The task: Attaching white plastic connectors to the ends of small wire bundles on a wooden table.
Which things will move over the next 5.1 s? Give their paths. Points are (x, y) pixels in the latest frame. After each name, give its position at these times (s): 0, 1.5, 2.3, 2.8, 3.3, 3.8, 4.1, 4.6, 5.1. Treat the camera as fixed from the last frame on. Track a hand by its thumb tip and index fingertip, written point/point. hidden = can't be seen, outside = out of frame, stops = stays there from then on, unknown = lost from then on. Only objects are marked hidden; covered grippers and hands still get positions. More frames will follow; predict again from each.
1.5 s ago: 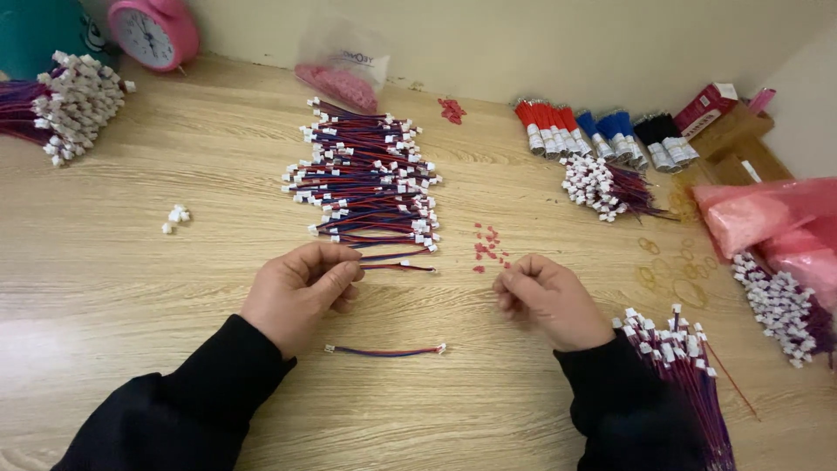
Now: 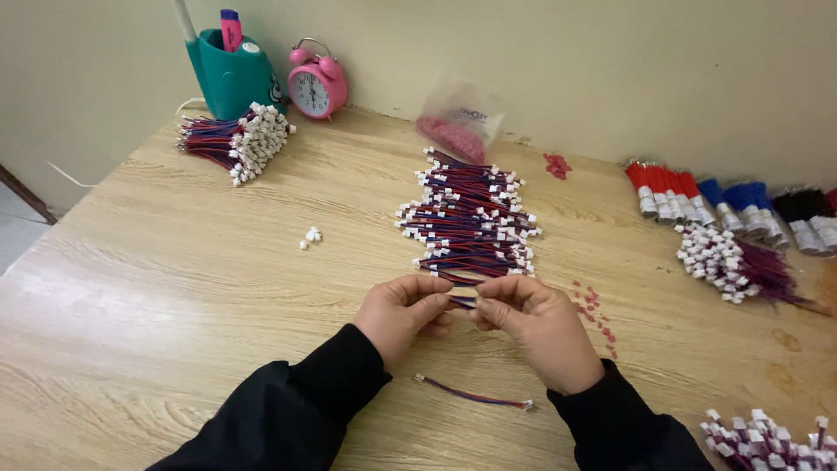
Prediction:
red and blue wire pair with white connectors: (463, 304) (484, 314) (487, 316) (482, 314) (480, 327) (484, 387) stops
red and blue wire pair with white connectors: (459, 299) (459, 299) (459, 299) (459, 299) (459, 299) (458, 308) (479, 319) (488, 315) (443, 292)
left hand: (446, 298)/(449, 289) (458, 311)/(453, 291) (454, 308)/(451, 285) (463, 312)/(460, 282) (428, 294)/(433, 266) (415, 303)/(414, 294) (427, 300)/(432, 294) (443, 294)/(442, 307) (436, 279)/(433, 289)
right hand: (480, 306)/(480, 295) (461, 317)/(466, 310) (464, 317)/(458, 311) (473, 314)/(464, 303) (457, 327)/(452, 317) (636, 322)/(636, 316) (620, 354)/(626, 350) (607, 335)/(618, 350) (448, 302)/(449, 295)

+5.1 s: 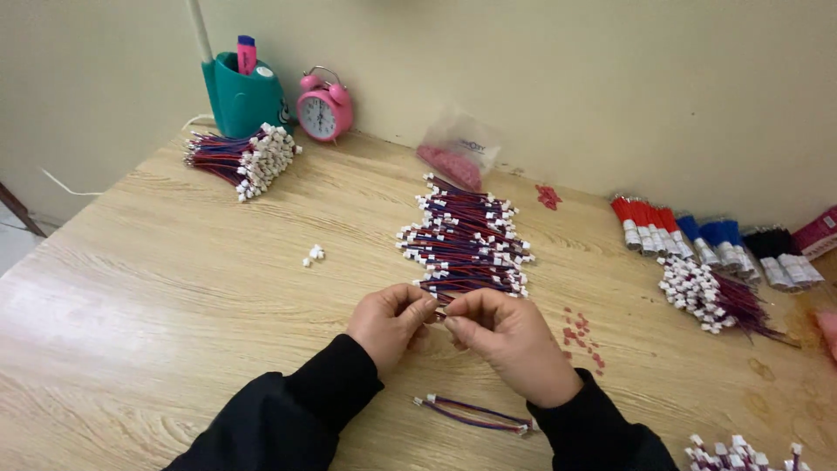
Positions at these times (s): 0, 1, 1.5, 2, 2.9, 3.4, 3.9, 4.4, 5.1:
red and blue wire pair with white connectors: (443, 314) (451, 311) (453, 313) (468, 322) (471, 333) (470, 396) stops
red and blue wire pair with white connectors: (474, 321) (474, 321) (474, 321) (474, 321) (474, 321) (474, 321) (479, 313) (489, 321) (449, 309)
left hand: (434, 301)/(431, 311) (439, 311)/(438, 297) (439, 311)/(437, 296) (443, 323)/(444, 300) (448, 329)/(454, 299) (425, 316)/(429, 300) (435, 314)/(439, 306) (443, 321)/(445, 313) (440, 309)/(435, 292)
right hand: (448, 324)/(449, 317) (457, 317)/(453, 310) (451, 320)/(451, 312) (449, 322)/(442, 306) (451, 333)/(448, 325) (525, 315)/(519, 305) (620, 381)/(611, 368) (590, 362)/(598, 363) (446, 317)/(449, 310)

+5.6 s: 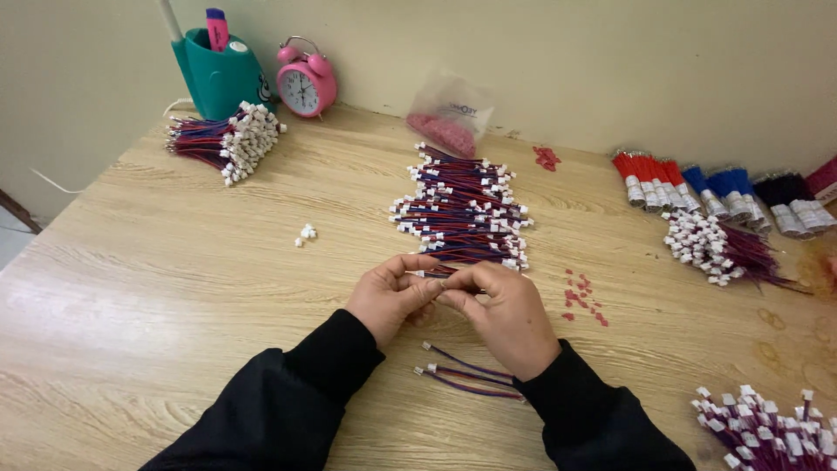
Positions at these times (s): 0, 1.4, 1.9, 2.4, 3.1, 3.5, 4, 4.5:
red and blue wire pair with white connectors: (455, 290) (458, 387) (474, 406) stops
red and blue wire pair with white connectors: hidden (467, 277) (466, 280) (476, 282) (474, 296) (472, 303) (440, 271) (447, 279)
left hand: (439, 283)/(433, 267) (395, 260)/(396, 250) (425, 282)/(422, 273) (425, 287)/(424, 275) (430, 287)/(434, 276) (433, 281)/(436, 274) (427, 275)/(430, 265) (439, 283)/(437, 264)
right hand: (439, 293)/(442, 284) (454, 324)/(444, 319) (626, 321)/(616, 308) (606, 334)/(579, 331) (574, 327)/(574, 322) (555, 312)/(556, 303) (449, 279)/(448, 267) (437, 285)/(438, 275)

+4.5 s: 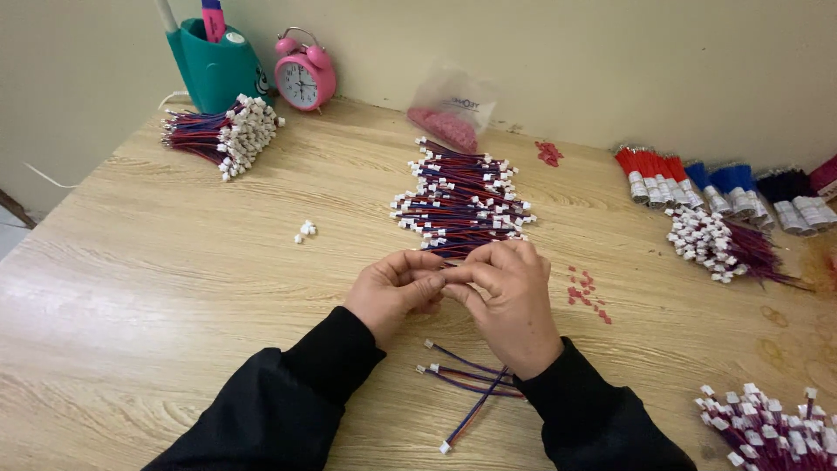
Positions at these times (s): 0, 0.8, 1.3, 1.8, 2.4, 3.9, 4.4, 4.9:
red and blue wire pair with white connectors: (451, 277) (462, 287) (474, 301) (467, 368) stops
red and blue wire pair with white connectors: (475, 273) (475, 273) (475, 273) (475, 273) (472, 276) (476, 302) (447, 276) (454, 274)
right hand: (442, 284)/(442, 274) (445, 287)/(440, 280) (451, 302)/(445, 290) (571, 289)/(560, 276) (574, 338)/(555, 337) (572, 350)/(579, 352) (456, 289)/(450, 272) (448, 278)/(444, 269)

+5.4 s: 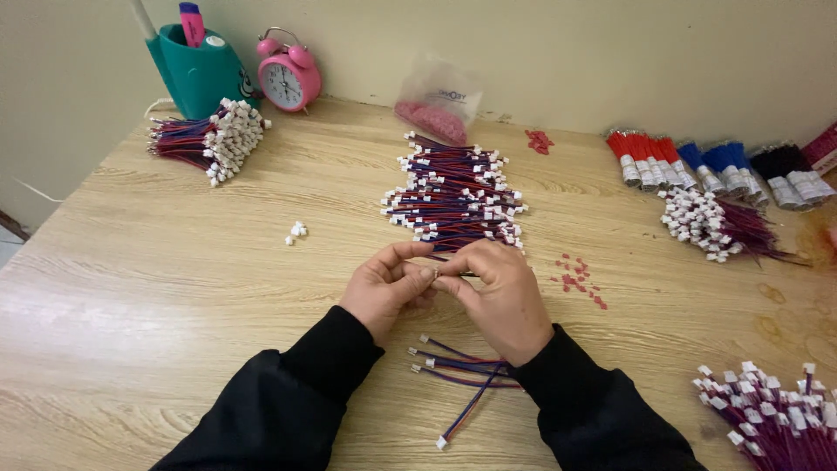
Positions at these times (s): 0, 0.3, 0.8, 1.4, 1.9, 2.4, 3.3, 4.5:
red and blue wire pair with white connectors: (460, 275) (459, 279) (464, 282) (471, 357) stops
red and blue wire pair with white connectors: (441, 258) (441, 258) (441, 258) (441, 258) (461, 261) (460, 283) (467, 281) (444, 275)
left hand: (433, 271)/(429, 249) (430, 268)/(427, 244) (437, 277)/(436, 253) (409, 253)/(405, 236) (416, 255)/(414, 236) (425, 285)/(425, 262) (422, 268)/(426, 262) (430, 270)/(424, 255)
right hand: (433, 276)/(435, 271) (434, 278)/(431, 271) (446, 282)/(442, 277) (510, 269)/(497, 262) (577, 291)/(563, 285) (551, 280)/(551, 275) (537, 271)/(539, 272) (433, 279)/(432, 272)

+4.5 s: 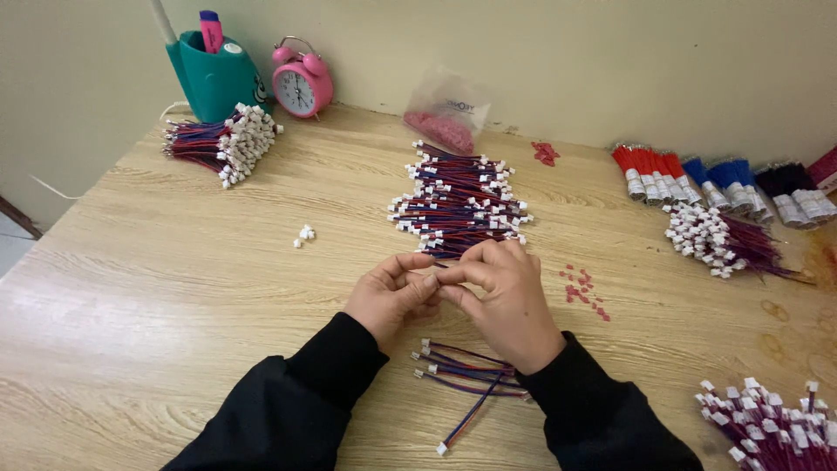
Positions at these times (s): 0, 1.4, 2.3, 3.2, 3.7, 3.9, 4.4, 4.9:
red and blue wire pair with white connectors: (449, 283) (464, 295) (464, 297) (466, 298) (481, 350) stops
red and blue wire pair with white connectors: (443, 264) (443, 264) (443, 264) (443, 264) (443, 264) (468, 270) (470, 271) (491, 288)
left hand: (435, 277)/(430, 263) (441, 290)/(437, 256) (438, 288)/(438, 259) (451, 298)/(454, 267) (412, 262)/(407, 244) (422, 261)/(414, 250) (414, 261)/(412, 248) (431, 274)/(431, 265)
right hand: (438, 286)/(438, 279) (457, 297)/(441, 289) (451, 297)/(437, 289) (455, 300)/(439, 291) (510, 289)/(494, 280) (608, 283)/(585, 265) (589, 300)/(572, 303) (562, 329)/(562, 322)

